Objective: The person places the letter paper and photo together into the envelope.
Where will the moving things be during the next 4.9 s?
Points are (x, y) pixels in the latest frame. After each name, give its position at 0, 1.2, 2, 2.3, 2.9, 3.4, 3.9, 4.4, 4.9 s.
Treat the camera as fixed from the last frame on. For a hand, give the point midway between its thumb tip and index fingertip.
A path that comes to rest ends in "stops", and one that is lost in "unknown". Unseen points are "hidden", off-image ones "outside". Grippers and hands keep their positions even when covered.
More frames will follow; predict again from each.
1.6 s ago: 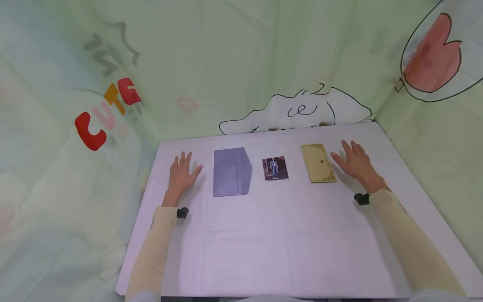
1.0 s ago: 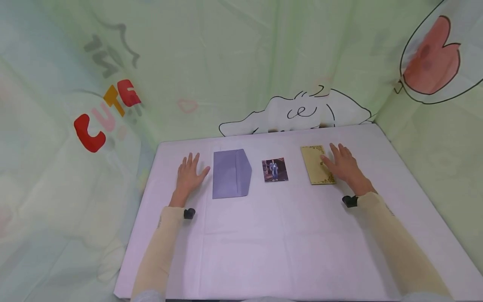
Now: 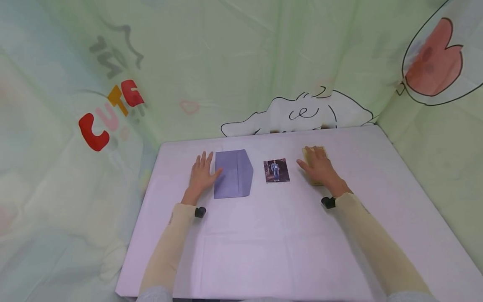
left hand: (228, 160) (242, 166) (249, 168) (249, 169) (249, 168) (248, 174) stops
right hand: (313, 153) (280, 162) (252, 170) (253, 172) unknown

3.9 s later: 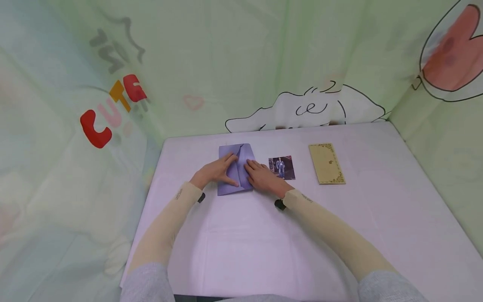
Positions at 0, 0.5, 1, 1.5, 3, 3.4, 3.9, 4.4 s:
small photo: (281, 168) (281, 168) (281, 168) (280, 169) (284, 166) (282, 164) (275, 165) (267, 165)
right hand: (258, 171) (258, 170) (268, 166) (283, 162) (306, 156) (304, 154) (297, 154) (289, 154)

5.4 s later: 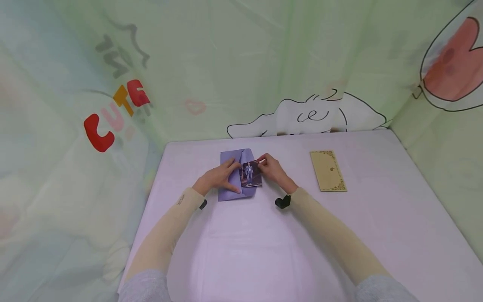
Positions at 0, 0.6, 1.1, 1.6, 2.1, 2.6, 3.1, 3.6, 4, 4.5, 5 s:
right hand: (270, 163) (257, 165) (252, 166) (253, 168) (266, 168) (288, 167) (314, 163) (335, 165) (346, 172) stops

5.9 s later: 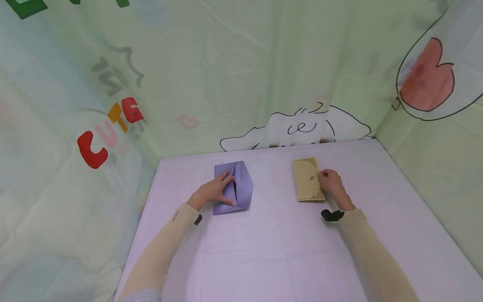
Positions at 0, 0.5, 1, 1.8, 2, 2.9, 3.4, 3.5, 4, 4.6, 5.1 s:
folded tan letter paper: (308, 180) (291, 182) (274, 184) (261, 185) (258, 185) (253, 183) (247, 185) (246, 185) (240, 186) (237, 187) (236, 190)
right hand: (331, 174) (311, 174) (293, 176) (280, 177) (277, 177) (272, 175) (266, 177) (265, 178) (258, 180) (250, 182) (247, 183)

